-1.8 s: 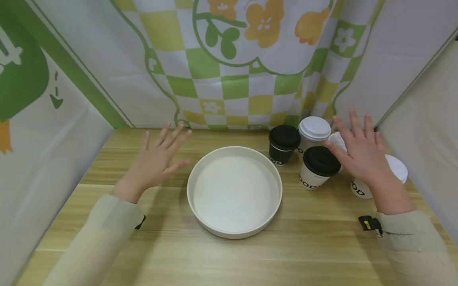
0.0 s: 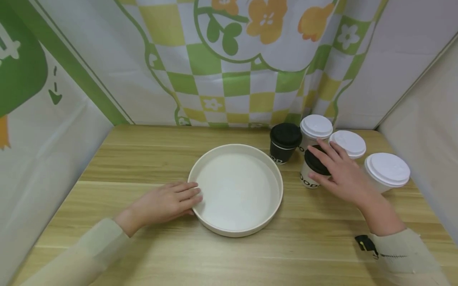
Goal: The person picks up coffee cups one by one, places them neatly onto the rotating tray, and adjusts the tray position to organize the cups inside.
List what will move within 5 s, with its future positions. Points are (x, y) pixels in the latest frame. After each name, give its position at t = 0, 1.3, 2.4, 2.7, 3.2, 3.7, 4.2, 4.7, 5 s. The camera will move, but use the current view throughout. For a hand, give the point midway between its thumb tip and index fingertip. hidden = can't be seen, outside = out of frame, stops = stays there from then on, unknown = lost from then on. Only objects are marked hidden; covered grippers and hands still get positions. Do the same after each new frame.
white cup with black lid: (316, 166) (316, 167) (313, 164) (311, 160) (306, 153) (290, 156) (270, 165) (256, 183) (249, 193)
right hand: (300, 161) (301, 163) (299, 162) (297, 159) (291, 151) (276, 156) (255, 170) (241, 189) (235, 197)

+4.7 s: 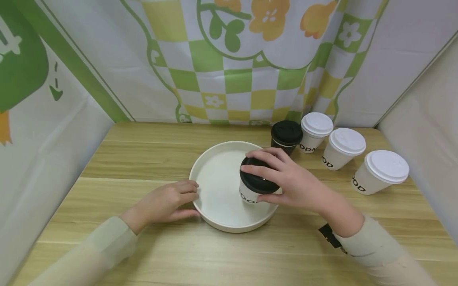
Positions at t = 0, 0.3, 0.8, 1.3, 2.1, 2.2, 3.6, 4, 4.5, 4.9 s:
white cup with black lid: (258, 180) (251, 189) (246, 196) (245, 199) stops
right hand: (243, 185) (237, 194) (231, 203) (229, 208) (227, 213) (227, 214) (273, 172) unknown

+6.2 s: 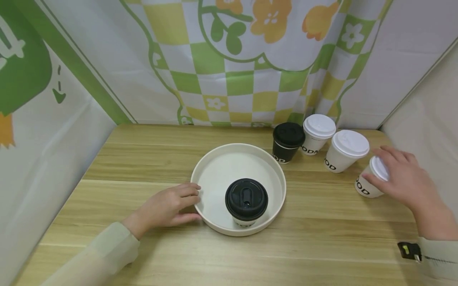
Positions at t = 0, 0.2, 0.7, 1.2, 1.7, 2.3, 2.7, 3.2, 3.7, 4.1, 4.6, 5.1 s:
white cup with white lid: (381, 176) (380, 176) (380, 176) (380, 178) (372, 177) (361, 175) (352, 176) (338, 180) (330, 180) (326, 183) stops
left hand: (195, 208) (195, 208) (195, 207) (195, 208) (195, 208) (196, 209) (197, 211) (198, 212) (195, 203) (189, 187) (190, 189) (189, 195)
right hand: (358, 161) (358, 163) (359, 165) (361, 169) (354, 169) (344, 169) (334, 170) (320, 174) (312, 174) (308, 175) stops

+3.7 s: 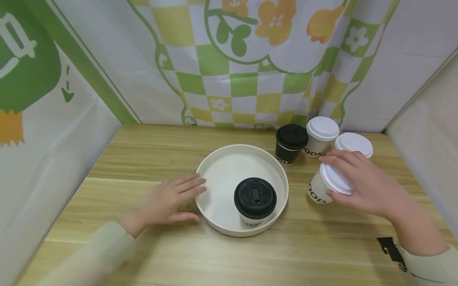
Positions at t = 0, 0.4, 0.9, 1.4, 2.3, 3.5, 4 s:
left hand: (198, 202) (192, 187) (193, 188) (192, 195) (196, 203) (192, 186) (193, 191)

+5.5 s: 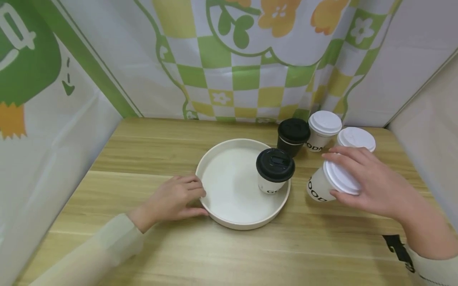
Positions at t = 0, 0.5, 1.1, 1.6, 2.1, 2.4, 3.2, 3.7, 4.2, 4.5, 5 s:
white cup with white lid: (334, 180) (333, 182) (328, 185) (314, 189) (291, 193) (278, 195) (261, 197) (258, 198) stops
left hand: (200, 203) (196, 187) (196, 189) (196, 190) (196, 190) stops
right hand: (319, 175) (317, 176) (310, 182) (298, 188) (272, 194) (260, 193) (242, 197) (241, 201) (238, 204) stops

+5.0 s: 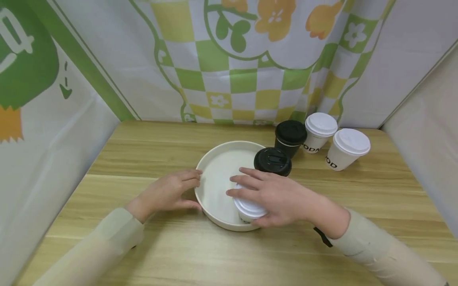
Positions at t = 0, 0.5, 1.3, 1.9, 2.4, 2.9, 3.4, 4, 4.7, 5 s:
right hand: (234, 206) (239, 200) (280, 165) (304, 148) (322, 142) (328, 140) (327, 139) (329, 141) (329, 146) (329, 147)

